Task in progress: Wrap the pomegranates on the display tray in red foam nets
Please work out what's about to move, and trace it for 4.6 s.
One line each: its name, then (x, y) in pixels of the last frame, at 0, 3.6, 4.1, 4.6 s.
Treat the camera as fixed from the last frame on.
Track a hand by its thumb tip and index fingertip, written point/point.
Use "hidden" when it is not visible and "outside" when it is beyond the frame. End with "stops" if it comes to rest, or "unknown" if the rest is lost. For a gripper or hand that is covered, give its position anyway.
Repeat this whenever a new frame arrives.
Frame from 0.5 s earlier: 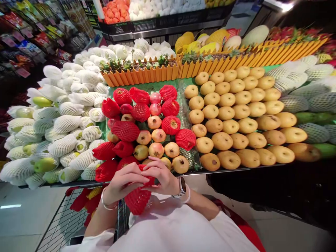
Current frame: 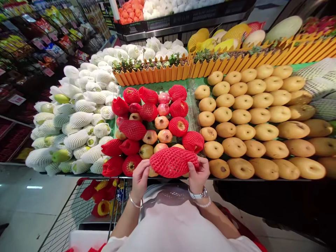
red foam net: (173, 162) hidden (189, 174) hidden
left hand: (149, 166)/(154, 165) (150, 158)/(149, 146) (122, 138)/(117, 131) (125, 140)/(119, 131)

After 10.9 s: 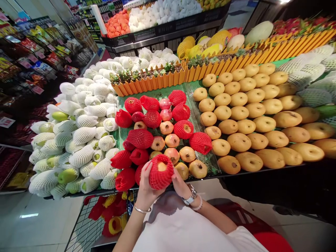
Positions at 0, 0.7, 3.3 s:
red foam net: (161, 174) (157, 184) hidden
yellow-pink pomegranate: (161, 170) (157, 183) (123, 132)
left hand: (166, 184)/(151, 163) (157, 191)/(149, 166) (127, 130)/(122, 128)
right hand: (173, 176)/(159, 163) (163, 162)/(154, 160) unknown

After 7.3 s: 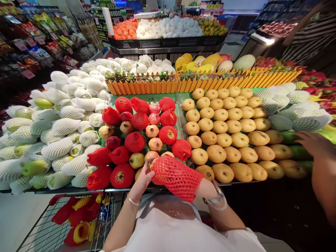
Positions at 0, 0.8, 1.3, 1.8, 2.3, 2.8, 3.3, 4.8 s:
red foam net: hidden (167, 176) (167, 176) (164, 163) (167, 163) (156, 168) (157, 170) (167, 178)
yellow-pink pomegranate: (154, 165) (154, 172) (159, 176) (163, 166) (166, 165) (156, 169) (157, 170) (167, 178)
left hand: (156, 170)/(156, 159) (149, 167)/(155, 165) (151, 170)/(156, 164) (148, 164)/(160, 161) (157, 168)/(163, 167) (160, 177)/(141, 151) (146, 172)/(144, 160) (151, 177)/(159, 175)

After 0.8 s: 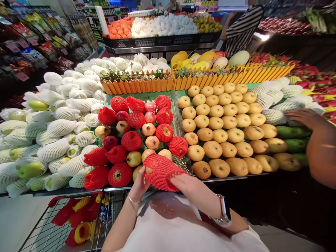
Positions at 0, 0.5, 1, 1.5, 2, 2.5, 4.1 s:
red foam net: (163, 173) (163, 172) (160, 160) (164, 160) (152, 165) (153, 167) (163, 174)
yellow-pink pomegranate: (151, 170) (155, 173) (159, 163) (163, 162) (152, 166) (153, 168) (163, 174)
left hand: (146, 165)/(152, 163) (147, 167)/(153, 162) (144, 162)/(156, 158) (153, 166)/(160, 165) (156, 174)/(136, 149) (142, 169)/(141, 158) (147, 174)/(155, 172)
right hand: (174, 185)/(168, 181) (174, 176)/(166, 173) (155, 179)/(163, 158) (155, 174)/(167, 156) (153, 182)/(157, 154) (163, 190)/(160, 162) (175, 166)/(166, 164)

